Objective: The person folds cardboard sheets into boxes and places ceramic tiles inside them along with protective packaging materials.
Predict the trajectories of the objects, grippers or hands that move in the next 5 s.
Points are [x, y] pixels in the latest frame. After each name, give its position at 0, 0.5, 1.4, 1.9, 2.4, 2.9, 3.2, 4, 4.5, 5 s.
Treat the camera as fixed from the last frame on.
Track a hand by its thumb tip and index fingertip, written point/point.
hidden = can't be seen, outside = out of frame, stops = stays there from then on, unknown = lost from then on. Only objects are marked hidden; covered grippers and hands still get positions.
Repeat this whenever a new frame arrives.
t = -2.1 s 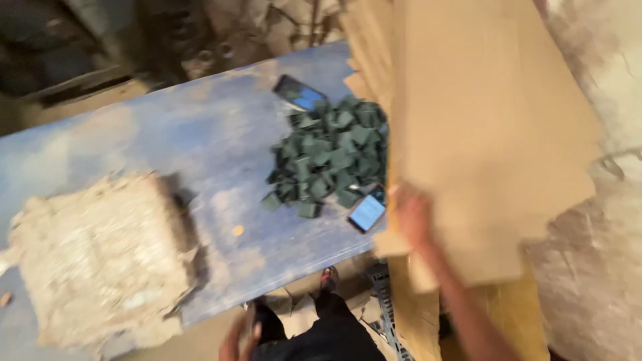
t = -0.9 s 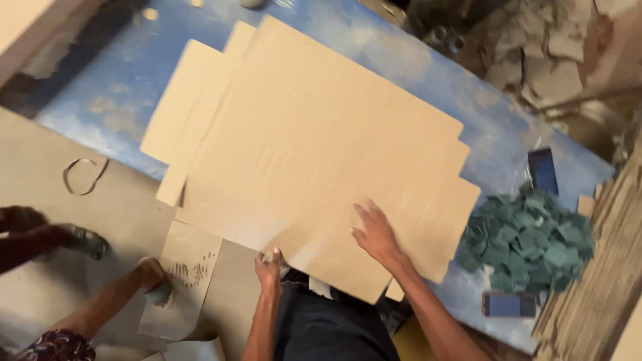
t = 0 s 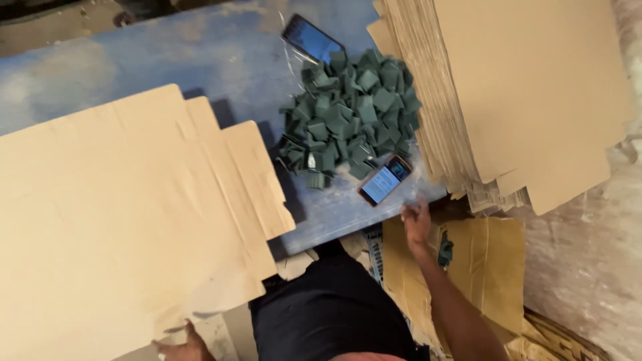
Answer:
die-cut cardboard box sheet: [85, 231] [92, 226] [103, 244] [85, 243] stops
green plastic corner protector: hidden hidden [330, 184] [336, 204] [340, 229] [343, 241] [338, 250] [261, 339] outside outside
green plastic corner protector: hidden hidden hidden [347, 206] [350, 225] [353, 238] [347, 235] [311, 259] [271, 258] [270, 258]
left hand: [186, 319]/[147, 341] [241, 316]/[201, 325] [256, 298]/[255, 290] [284, 296]/[280, 293] [345, 266]/[327, 247] [351, 245]/[341, 234] [332, 255]/[324, 246] [257, 347]/[255, 336] outside outside
right hand: [403, 208]/[412, 199] [400, 190]/[414, 174] [332, 190]/[339, 192] [349, 212]/[349, 217] [353, 232]/[352, 237] [348, 247]/[344, 250] [345, 242]/[345, 247] [308, 265]/[309, 263] [269, 246]/[272, 249] [268, 257]/[271, 254]

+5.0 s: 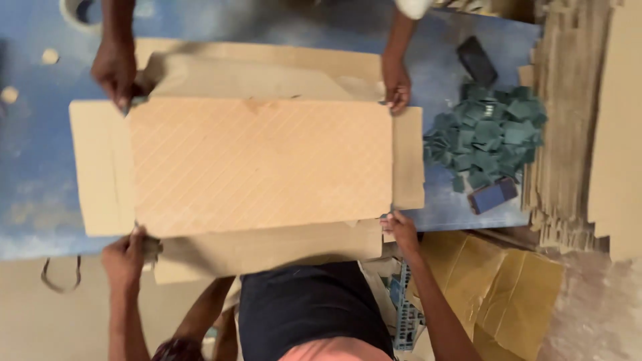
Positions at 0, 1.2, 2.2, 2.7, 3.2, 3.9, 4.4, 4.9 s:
die-cut cardboard box sheet: [261, 162] [245, 167] [274, 177] [230, 174] [274, 153] [291, 78] outside hidden
die-cut cardboard box sheet: [622, 130] [622, 130] [622, 130] [622, 130] [622, 130] [622, 130] outside outside
green plastic corner protector: [143, 238] [130, 243] hidden hidden hidden hidden hidden hidden
left hand: [140, 231]/[142, 236] [139, 236]/[120, 224] [157, 233]/[156, 239] unknown
right hand: [389, 214]/[387, 213] [370, 209]/[384, 194] [382, 215]/[373, 220] [352, 207]/[347, 211] [377, 207]/[367, 201] [577, 211]/[585, 210] [567, 198]/[595, 190] [583, 202]/[579, 197]

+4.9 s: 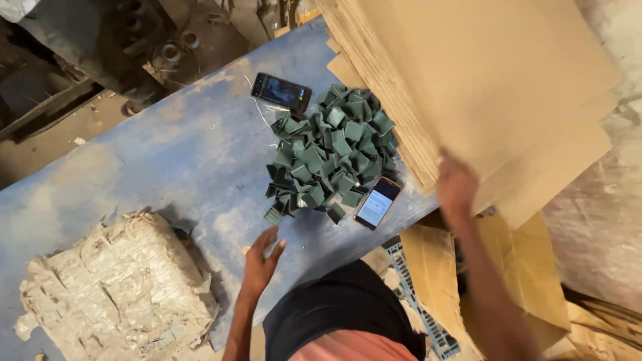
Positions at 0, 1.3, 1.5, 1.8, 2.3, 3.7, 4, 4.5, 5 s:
die-cut cardboard box sheet: [487, 65] outside outside [39, 357] [92, 305] [91, 319] stops
green plastic corner protector: hidden hidden hidden hidden hidden hidden [407, 167] [404, 178] [345, 248]
green plastic corner protector: hidden hidden hidden hidden hidden hidden hidden [411, 176] [354, 245]
left hand: [284, 244]/[273, 227] outside outside [209, 349]/outside [205, 350]/outside [325, 294]/[319, 283] [334, 294]/[327, 282] [337, 297]/[330, 286] [339, 252]/[345, 246]
right hand: [442, 162]/[440, 155] [190, 340]/[176, 326] [198, 335]/[183, 319] [200, 341]/[190, 323] [368, 289]/[365, 282] [407, 193]/[409, 181] [397, 173]/[397, 170] [416, 182]/[414, 182] [364, 257]/[360, 249]

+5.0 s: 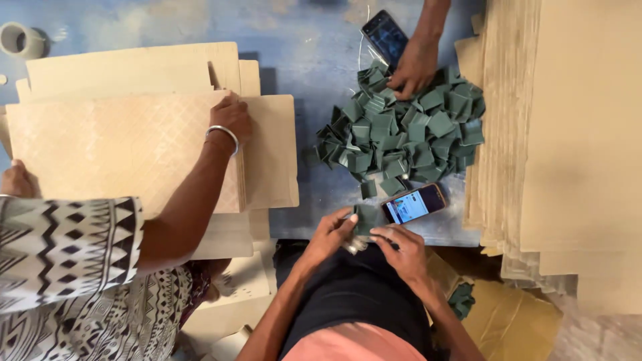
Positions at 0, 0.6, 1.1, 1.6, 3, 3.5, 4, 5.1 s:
die-cut cardboard box sheet: [135, 155] [135, 155] [135, 155] [135, 155] [119, 140] [89, 137] [116, 148] [133, 150]
green plastic corner protector: [363, 219] [289, 259] [190, 250] [11, 220] hidden hidden hidden hidden
green plastic corner protector: [372, 221] [306, 255] [241, 225] [259, 194] [260, 188] hidden hidden hidden
left hand: [356, 219]/[364, 216] [283, 260]/[284, 256] [186, 251]/[188, 247] [5, 219]/[12, 221] unknown
right hand: [375, 236]/[376, 227] [298, 241]/[298, 241] [239, 230]/[244, 218] [253, 194]/[268, 189] [257, 193]/[277, 192] [212, 189]/[223, 160] [240, 184]/[252, 184] [261, 186]/[254, 186]

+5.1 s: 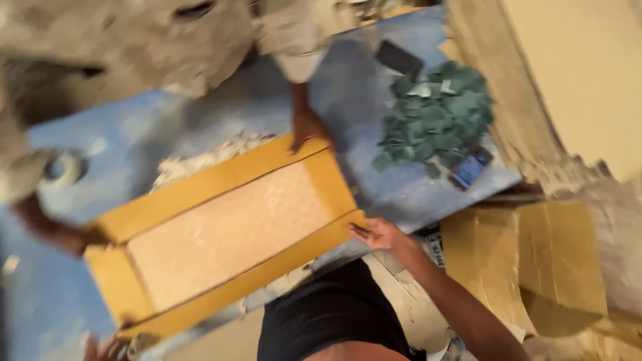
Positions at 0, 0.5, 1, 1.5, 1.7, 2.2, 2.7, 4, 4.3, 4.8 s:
die-cut cardboard box sheet: [229, 236] [250, 211] [262, 151] [249, 56] hidden hidden hidden hidden hidden hidden
die-cut cardboard box sheet: [582, 75] [582, 75] [582, 75] [603, 61] [616, 56] [603, 51] [343, 89] [258, 221] [254, 222] [239, 223]
right hand: [363, 218]/[353, 222] [387, 212]/[376, 204] [538, 153]/[548, 142] [572, 116]/[597, 95] [581, 109]/[602, 90] [579, 122]/[574, 113] [478, 194]/[466, 184] [328, 247]/[310, 231] [381, 190]/[385, 169] [402, 193]/[402, 179]

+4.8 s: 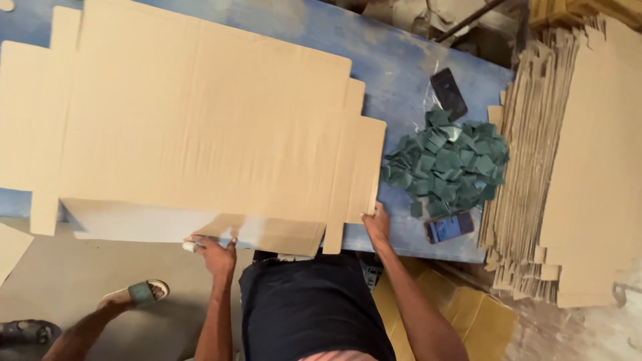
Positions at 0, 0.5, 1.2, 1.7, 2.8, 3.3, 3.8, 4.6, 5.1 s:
die-cut cardboard box sheet: [201, 130] [209, 132] [230, 141] [230, 141] [230, 141] [230, 141] [214, 138] [207, 145] [205, 160]
green plastic corner protector: hidden [417, 211] [416, 231] [418, 255] [313, 281] [32, 208] [32, 189] [15, 203] hidden
green plastic corner protector: hidden hidden [413, 242] [419, 268] [368, 244] [327, 214] [324, 224] [321, 239] hidden
left hand: [236, 238]/[190, 235] [262, 254]/[230, 241] [299, 272]/[278, 254] [428, 266]/[432, 239] [316, 283]/[312, 276] [31, 214]/[44, 224] [23, 182]/[32, 189] [13, 198]/[19, 192] [54, 195]/[53, 177]
right hand: [363, 214]/[371, 203] [401, 229]/[411, 219] [414, 236]/[414, 242] [421, 260]/[421, 267] [371, 249]/[366, 235] [331, 212]/[330, 209] [329, 217]/[329, 217] [324, 246]/[323, 243] [298, 239]/[309, 225]

